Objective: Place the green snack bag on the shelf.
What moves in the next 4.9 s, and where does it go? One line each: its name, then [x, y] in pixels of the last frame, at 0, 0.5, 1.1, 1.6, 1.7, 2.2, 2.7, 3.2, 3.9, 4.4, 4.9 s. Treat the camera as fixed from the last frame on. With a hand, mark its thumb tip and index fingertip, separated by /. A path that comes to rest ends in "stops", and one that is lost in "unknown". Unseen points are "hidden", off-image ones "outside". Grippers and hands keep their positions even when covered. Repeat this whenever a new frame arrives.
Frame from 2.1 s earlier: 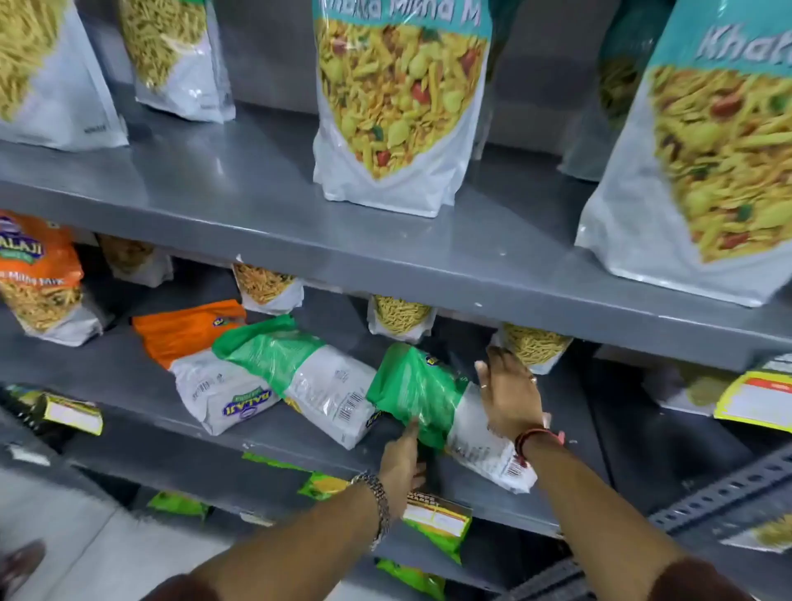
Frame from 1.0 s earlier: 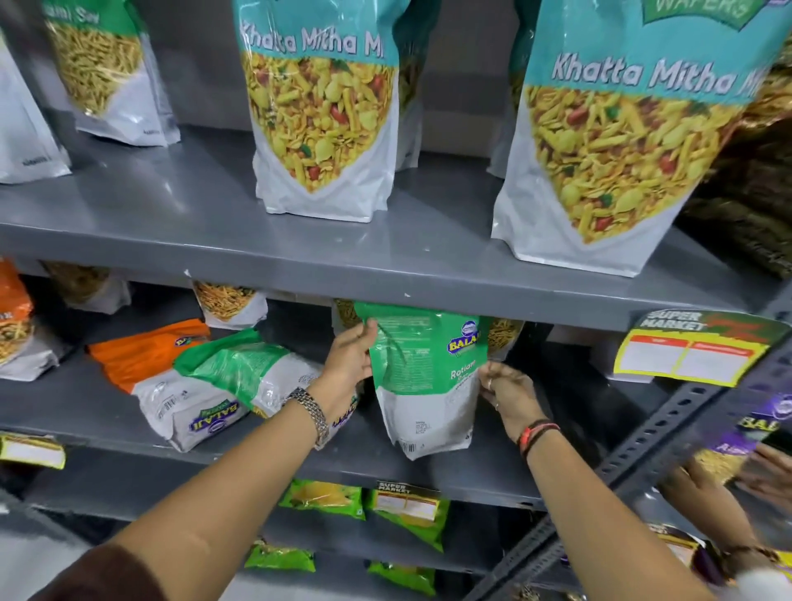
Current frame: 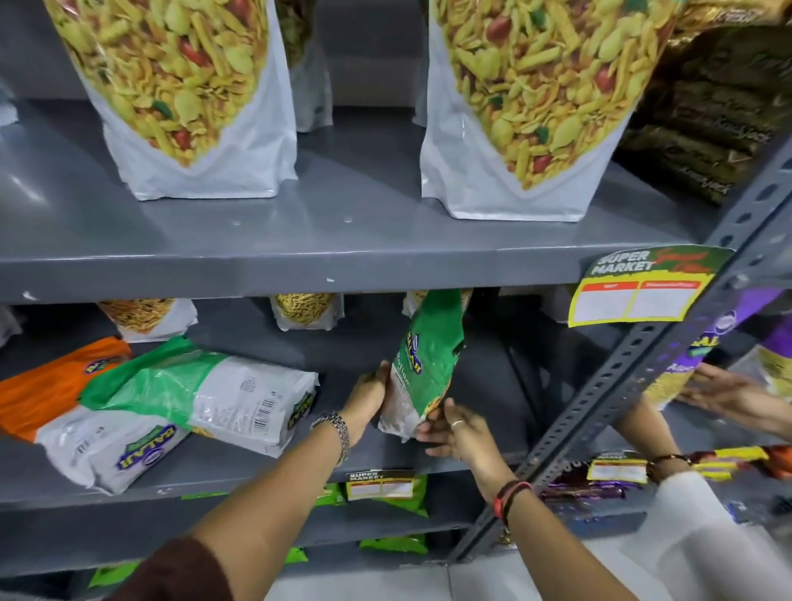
green and white snack bag: [423, 362] [423, 363] [427, 347] [445, 349] stops
green and white snack bag: [204, 394] [204, 394] [204, 394] [204, 394] [204, 394] [204, 390] [222, 358] [249, 364] [267, 373] [265, 356] [276, 352]
left hand: [388, 359]/[396, 379] [411, 409]/[387, 400] [361, 368]/[375, 373] [244, 468]/[255, 457] [207, 441]/[231, 440] [203, 390]/[237, 399] [202, 337]/[214, 346] [222, 387]/[244, 404] [227, 389]/[243, 393] [297, 414]/[257, 391] [249, 426]/[254, 395]
right hand: [446, 400]/[431, 421] [473, 343]/[435, 359] [463, 390]/[452, 388] [338, 378]/[336, 382] [306, 353]/[312, 362] [270, 356]/[277, 359] [322, 358]/[300, 350] [329, 355]/[317, 372] [338, 388]/[323, 398] [335, 350]/[306, 353] [328, 427]/[312, 421]

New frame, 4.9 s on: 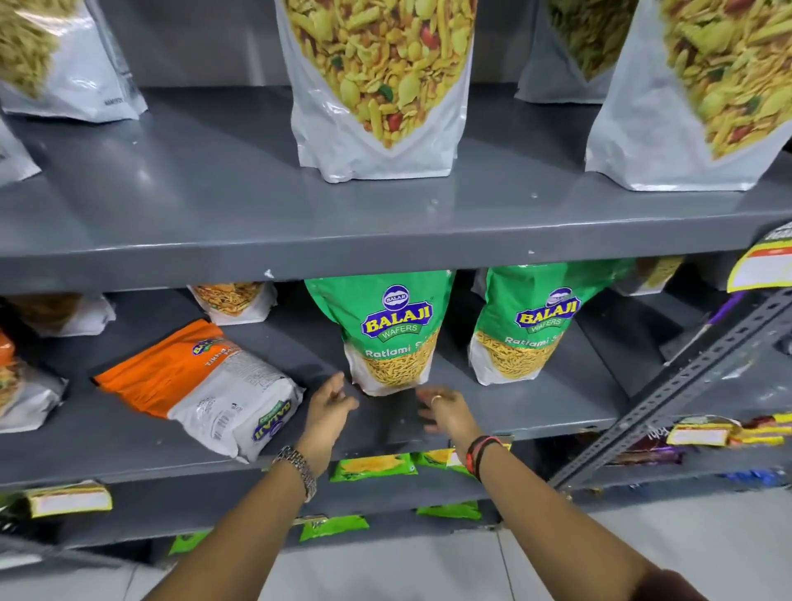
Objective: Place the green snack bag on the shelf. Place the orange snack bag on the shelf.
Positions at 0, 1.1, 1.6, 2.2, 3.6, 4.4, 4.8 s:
orange and white snack bag: [204, 390] [191, 394] [139, 356] [185, 364] [159, 347] stops
orange and white snack bag: [19, 387] [19, 387] [19, 387] [19, 387] [19, 387] [19, 387] [19, 360]
left hand: [359, 400]/[356, 372] [150, 406]/[165, 406] [55, 338]/[70, 342] [154, 362]/[179, 372] [83, 368]/[145, 353] outside outside
right hand: [429, 398]/[411, 394] [250, 365]/[239, 365] [230, 353]/[223, 349] [240, 374]/[208, 405] [223, 366]/[210, 379] outside/[68, 383] outside/[16, 376]

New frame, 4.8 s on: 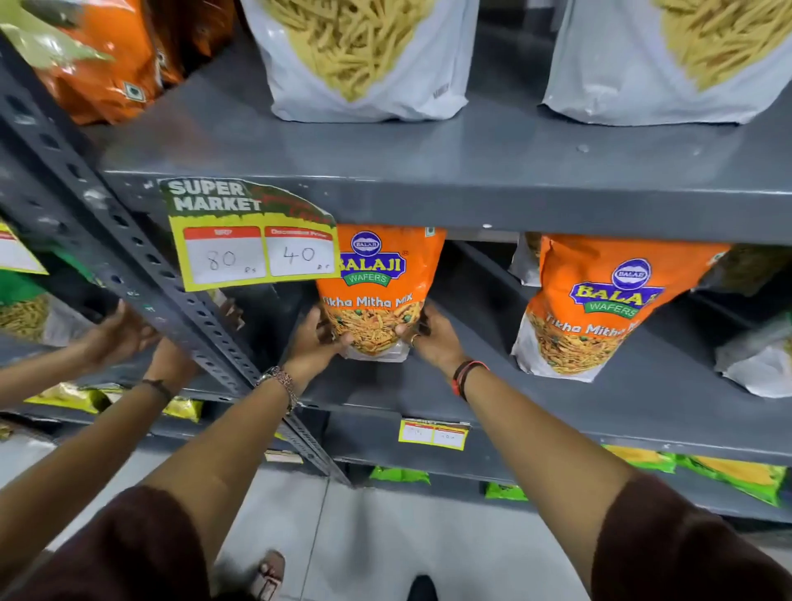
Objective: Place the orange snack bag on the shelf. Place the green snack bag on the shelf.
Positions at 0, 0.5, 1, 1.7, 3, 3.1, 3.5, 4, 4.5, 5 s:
green and white snack bag: [761, 357] [761, 357] [761, 357] [761, 357] outside outside outside outside stops
orange and white snack bag: [606, 304] [606, 304] [606, 304] [599, 307] [572, 311] stops
left hand: [355, 336]/[337, 306] [354, 354]/[329, 338] [507, 364]/[493, 344] [569, 371]/[531, 337] outside/[766, 309] outside/[781, 317] outside/[781, 319] outside/[765, 334] outside outside
right hand: [393, 327]/[403, 308] [416, 339]/[428, 324] [612, 372]/[625, 374] [631, 349]/[624, 326] outside outside outside outside outside outside

